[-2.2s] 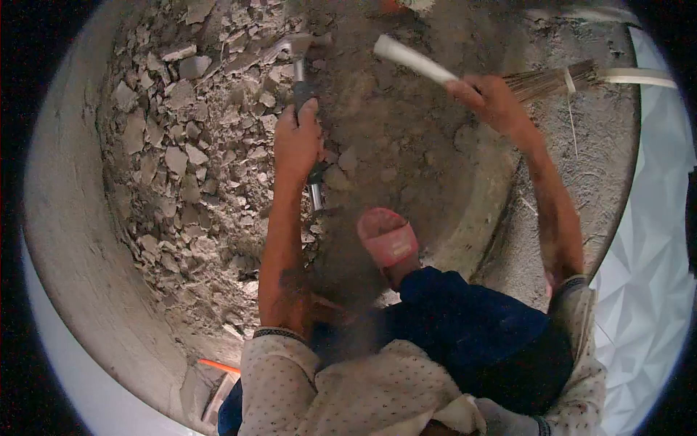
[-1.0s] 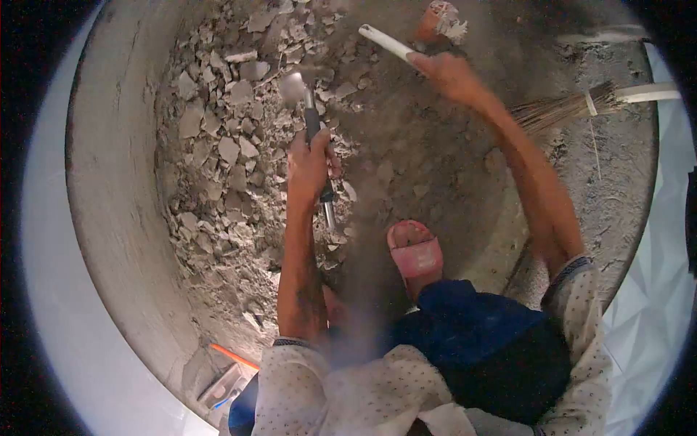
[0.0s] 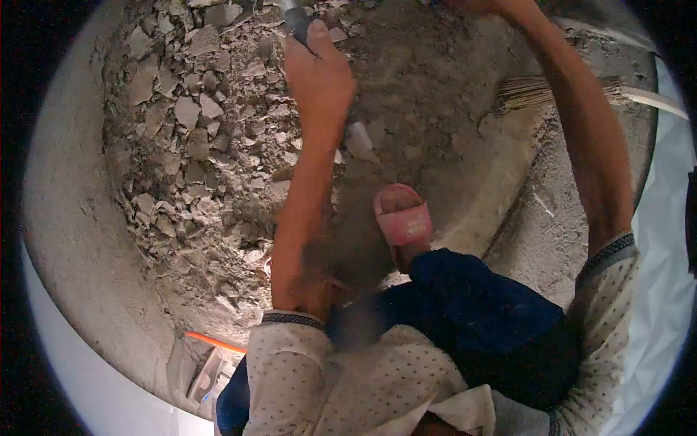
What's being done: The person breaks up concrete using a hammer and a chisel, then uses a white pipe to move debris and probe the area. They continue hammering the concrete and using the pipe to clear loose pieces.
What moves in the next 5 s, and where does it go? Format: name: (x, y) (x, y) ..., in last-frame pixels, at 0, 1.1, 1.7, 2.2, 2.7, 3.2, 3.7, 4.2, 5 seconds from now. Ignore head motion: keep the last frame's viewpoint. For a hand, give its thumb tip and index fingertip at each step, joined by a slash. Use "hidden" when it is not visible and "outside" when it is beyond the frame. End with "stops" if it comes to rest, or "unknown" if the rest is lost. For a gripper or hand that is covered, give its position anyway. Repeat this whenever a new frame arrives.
claw hammer with dark grip: (306, 35) (340, 39) (323, 47) (321, 36) (368, 105) (319, 77) (345, 88) (363, 27) (340, 47)
short white pipe: hidden outside (484, 48) (482, 56) (508, 74) (467, 37) (469, 23) (465, 20) (460, 26)
left hand: (328, 26)/(321, 42) (342, 36)/(333, 52) (336, 50)/(315, 69) (335, 35)/(323, 57) (380, 101)/(363, 107) (335, 79)/(324, 94) (363, 96)/(339, 84) (379, 54)/(358, 27) (359, 63)/(329, 43)
right hand: outside outside (489, 52)/(488, 73) (484, 57)/(475, 77) (503, 74)/(508, 83) (467, 47)/(475, 40) (472, 31)/(474, 21) (469, 29)/(472, 18) (465, 35)/(465, 24)

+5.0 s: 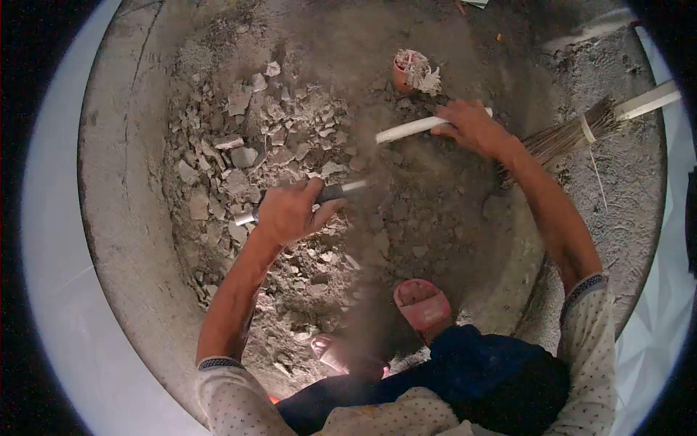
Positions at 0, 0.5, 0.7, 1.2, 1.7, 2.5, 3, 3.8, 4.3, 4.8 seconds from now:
claw hammer with dark grip: (322, 196) (327, 196) (325, 187) (327, 183) (318, 199) (329, 209) (368, 187) (396, 177) (329, 213) (378, 203)
short white pipe: (433, 122) (432, 120) (432, 121) (430, 114) (433, 138) (435, 185) (439, 162) (454, 161) (437, 181) (433, 183)
left hand: (338, 207)/(315, 194) (342, 210)/(322, 190) (339, 206)/(319, 187) (342, 195)/(317, 181) (330, 195)/(311, 198) (331, 203)/(341, 216) (372, 182)/(379, 190) (402, 171)/(397, 180) (341, 206)/(351, 215) (380, 199)/(369, 203)
right hand: (439, 132)/(439, 116) (437, 131)/(438, 114) (438, 131)/(438, 113) (433, 123)/(434, 108) (435, 150)/(447, 143) (435, 197)/(441, 192) (434, 169)/(444, 169) (449, 166)/(458, 165) (434, 191)/(441, 187) (424, 189)/(434, 188)

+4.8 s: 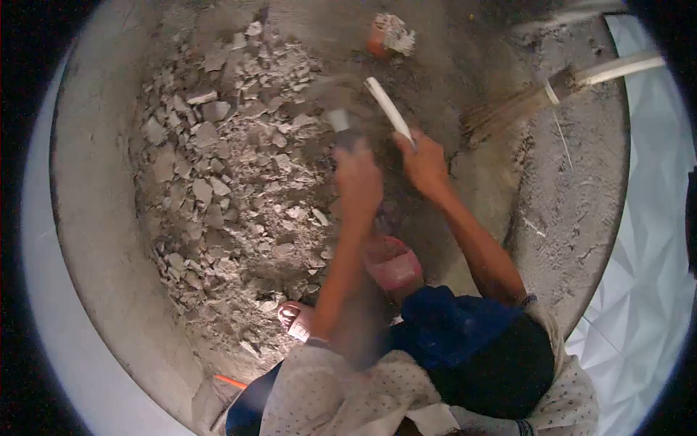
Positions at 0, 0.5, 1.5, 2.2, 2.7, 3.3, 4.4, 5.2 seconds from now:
claw hammer with dark grip: (351, 147) (344, 144) (314, 158) (346, 146) (374, 136) (370, 136) (355, 159) (388, 165)
short white pipe: (404, 131) (403, 132) (412, 136) (420, 132) (419, 132) (422, 134) (408, 168) (438, 150)
left hand: (354, 141)/(341, 149) (362, 133)/(365, 148) (321, 149)/(328, 165) (360, 137)/(368, 150) (377, 128)/(373, 140) (379, 129)/(370, 138) (366, 154)/(356, 163) (395, 164)/(381, 157)
right hand: (397, 135)/(405, 137) (396, 140)/(406, 141) (408, 144)/(415, 141) (416, 140)/(420, 139) (414, 137)/(418, 142) (415, 138)/(422, 141) (411, 170)/(410, 168) (433, 159)/(431, 167)

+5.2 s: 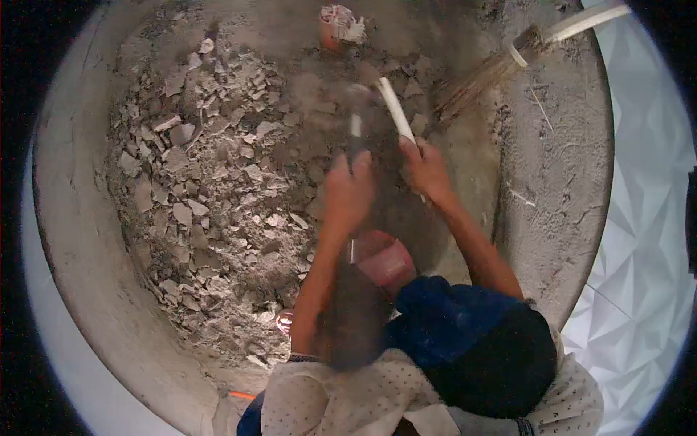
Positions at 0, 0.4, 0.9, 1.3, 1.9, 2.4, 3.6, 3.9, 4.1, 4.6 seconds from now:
claw hammer with dark grip: (355, 158) (287, 140) (301, 131) (317, 131) (312, 131) (368, 135) (318, 171) (275, 178) (276, 177) (255, 173)
short white pipe: (406, 134) (400, 127) (406, 125) (405, 125) (406, 124) (413, 121) (413, 120) (422, 178) (418, 158) (406, 130)
left hand: (361, 156)/(346, 151) (315, 128)/(305, 137) (322, 116)/(324, 127) (335, 124)/(344, 131) (332, 123)/(334, 133) (377, 132)/(368, 145) (328, 170)/(323, 179) (284, 175)/(290, 187) (283, 174)/(285, 184) (270, 166)/(275, 173)
right hand: (402, 144)/(403, 153) (396, 135)/(397, 146) (401, 127)/(403, 139) (400, 127)/(402, 137) (398, 126)/(401, 139) (404, 126)/(407, 138) (421, 123)/(414, 142) (427, 179)/(424, 202) (424, 161)/(423, 187) (413, 142)/(420, 132)

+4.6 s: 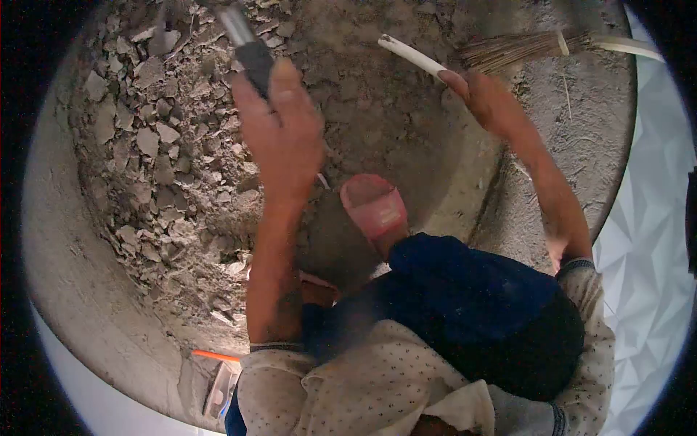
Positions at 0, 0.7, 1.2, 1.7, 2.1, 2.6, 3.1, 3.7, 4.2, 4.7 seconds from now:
claw hammer with dark grip: (262, 76) (338, 93) (327, 92) (318, 89) (346, 102) (354, 107) (359, 98) (312, 106) (296, 33) (325, 27)
short white pipe: (440, 73) (439, 61) (438, 57) (443, 61) (442, 61) (455, 71) (463, 75) (476, 46) (469, 61) (464, 45)
left hand: (289, 67)/(287, 82) (349, 91)/(329, 98) (336, 85)/(322, 101) (327, 80)/(314, 99) (356, 102)/(339, 112) (363, 107)/(344, 114) (371, 99)/(353, 112) (328, 99)/(324, 119) (326, 16)/(321, 38) (370, 32)/(349, 50)
right hand: (448, 87)/(453, 79) (444, 70)/(455, 66) (432, 60)/(468, 65) (435, 67)/(466, 70) (432, 59)/(464, 57) (455, 73)/(477, 74) (458, 80)/(484, 80) (474, 62)/(477, 55) (471, 61)/(484, 77) (461, 45)/(484, 54)

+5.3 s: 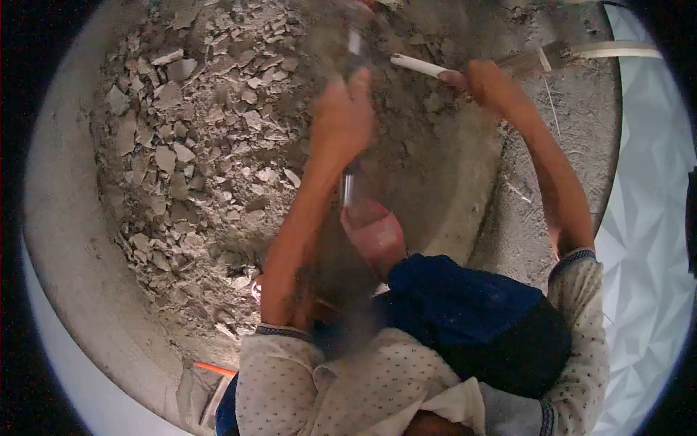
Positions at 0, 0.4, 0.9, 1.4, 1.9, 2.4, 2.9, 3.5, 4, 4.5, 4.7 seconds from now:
claw hammer with dark grip: (354, 80) (357, 78) (370, 109) (355, 136) (313, 97) (343, 89) (345, 60) (359, 90) (362, 72) (387, 62) (395, 30)
short white pipe: (450, 76) (456, 78) (469, 89) (482, 105) (453, 100) (449, 90) (465, 86) (476, 88) (470, 98) (479, 96) (484, 99)
left hand: (362, 76)/(351, 92) (371, 77)/(358, 95) (381, 108)/(361, 112) (370, 134)/(352, 150) (329, 95)/(318, 115) (353, 92)/(337, 104) (366, 54)/(348, 72) (370, 91)/(348, 103) (379, 69)/(359, 82) (400, 67)/(372, 65) (416, 33)/(382, 38)
right hand: (442, 76)/(471, 85) (446, 80)/(476, 81) (453, 79)/(482, 90) (483, 111)/(477, 114) (456, 107)/(466, 121) (450, 98)/(462, 99) (460, 82)/(474, 93) (473, 86)/(486, 104) (469, 93)/(489, 118) (477, 87)/(493, 114) (481, 91)/(494, 117)

